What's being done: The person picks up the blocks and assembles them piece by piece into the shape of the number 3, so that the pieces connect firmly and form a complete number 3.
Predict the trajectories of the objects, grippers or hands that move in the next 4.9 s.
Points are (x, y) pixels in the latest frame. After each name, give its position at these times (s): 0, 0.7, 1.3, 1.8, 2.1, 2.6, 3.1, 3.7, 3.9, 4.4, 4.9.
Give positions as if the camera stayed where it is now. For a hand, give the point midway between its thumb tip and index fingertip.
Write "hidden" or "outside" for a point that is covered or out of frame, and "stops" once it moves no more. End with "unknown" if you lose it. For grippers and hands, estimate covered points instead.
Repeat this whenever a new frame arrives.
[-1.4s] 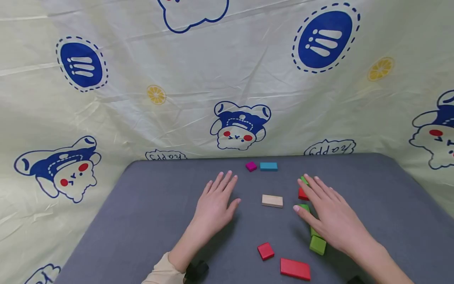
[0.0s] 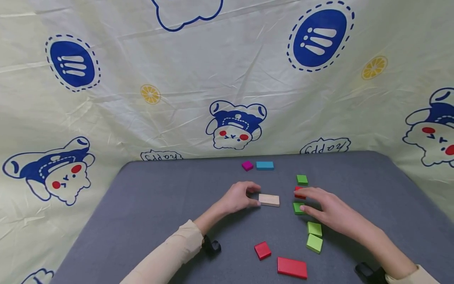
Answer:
long natural wood block: (269, 200) (267, 200) (255, 201) (247, 205) stops
green square block: (299, 208) (299, 208) (299, 208) (299, 208) (299, 208) (299, 207) (285, 206) (271, 204) (269, 204) (263, 205) (262, 204)
left hand: (268, 194) (271, 199) (259, 200) (251, 204) stops
right hand: (305, 202) (305, 203) (305, 203) (306, 205) (306, 207) (304, 207) (291, 206) (278, 203) (275, 204) (270, 203) (269, 204)

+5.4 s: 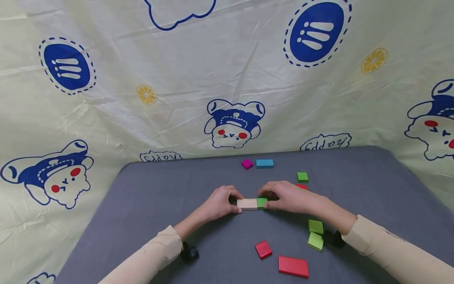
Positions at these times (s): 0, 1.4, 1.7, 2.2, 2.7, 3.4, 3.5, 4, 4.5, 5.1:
red square block: (302, 187) (302, 187) (301, 190) (296, 191) (284, 191) (271, 192) (270, 192) (267, 193) (266, 192) (262, 193)
right hand: (269, 200) (310, 187) (308, 190) (302, 191) (290, 191) (277, 192) (276, 192) (273, 193) (273, 190) (269, 191)

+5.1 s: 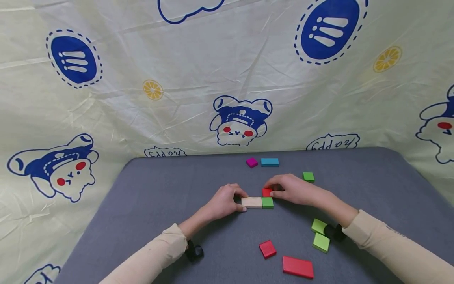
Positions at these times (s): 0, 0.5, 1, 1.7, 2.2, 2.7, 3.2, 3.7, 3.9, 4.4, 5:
lime green square block: (319, 226) (319, 226) (319, 226) (319, 226) (319, 226) (319, 226) (321, 226) (317, 222) (311, 220) (292, 217) (276, 220)
right hand: (274, 191) (273, 191) (275, 189) (295, 202) (311, 215) (317, 221) (322, 224) (320, 223) (314, 221) (296, 218) (282, 219)

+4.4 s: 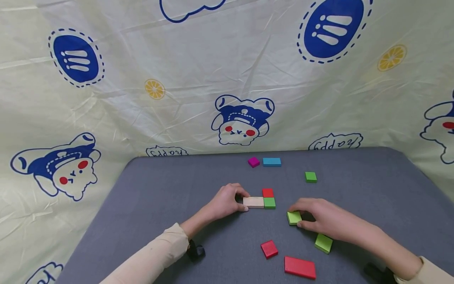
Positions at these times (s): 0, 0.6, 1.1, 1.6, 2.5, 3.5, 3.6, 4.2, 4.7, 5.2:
lime green square block: (294, 217) (278, 220) (273, 221) (274, 221) (272, 214) stops
right hand: (298, 218) (284, 219) (279, 221) (282, 222) (281, 215) (279, 212) (279, 212) (292, 212) (312, 229) (322, 237)

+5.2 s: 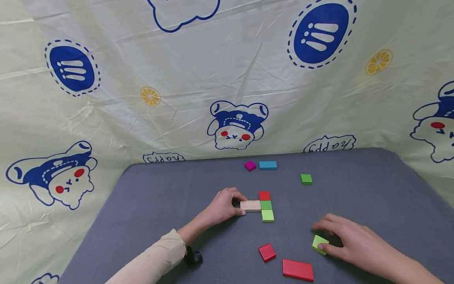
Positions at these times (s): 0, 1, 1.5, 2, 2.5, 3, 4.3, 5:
lime green square block: (320, 245) (317, 243) (301, 235) (284, 231) (275, 232) (272, 233) (268, 228) (267, 227)
right hand: (318, 238) (322, 246) (307, 238) (291, 232) (281, 233) (279, 233) (277, 230) (276, 223)

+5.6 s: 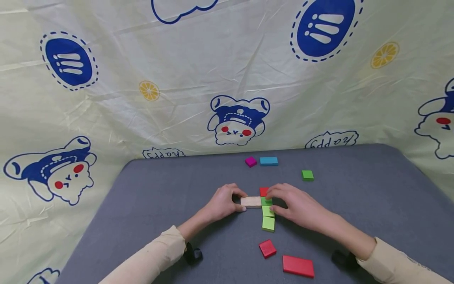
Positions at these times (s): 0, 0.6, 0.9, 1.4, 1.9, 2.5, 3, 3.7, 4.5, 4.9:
long red block: (298, 266) (298, 266) (298, 266) (298, 266) (298, 266) (298, 266) (298, 266) (298, 266) (285, 254) (265, 241)
red square block: (267, 248) (267, 248) (267, 248) (267, 248) (267, 248) (267, 248) (272, 257) hidden hidden (266, 261)
left hand: (255, 202) (255, 202) (255, 202) (255, 201) (257, 204) (285, 253) (297, 263) (299, 265) (288, 252) (270, 240)

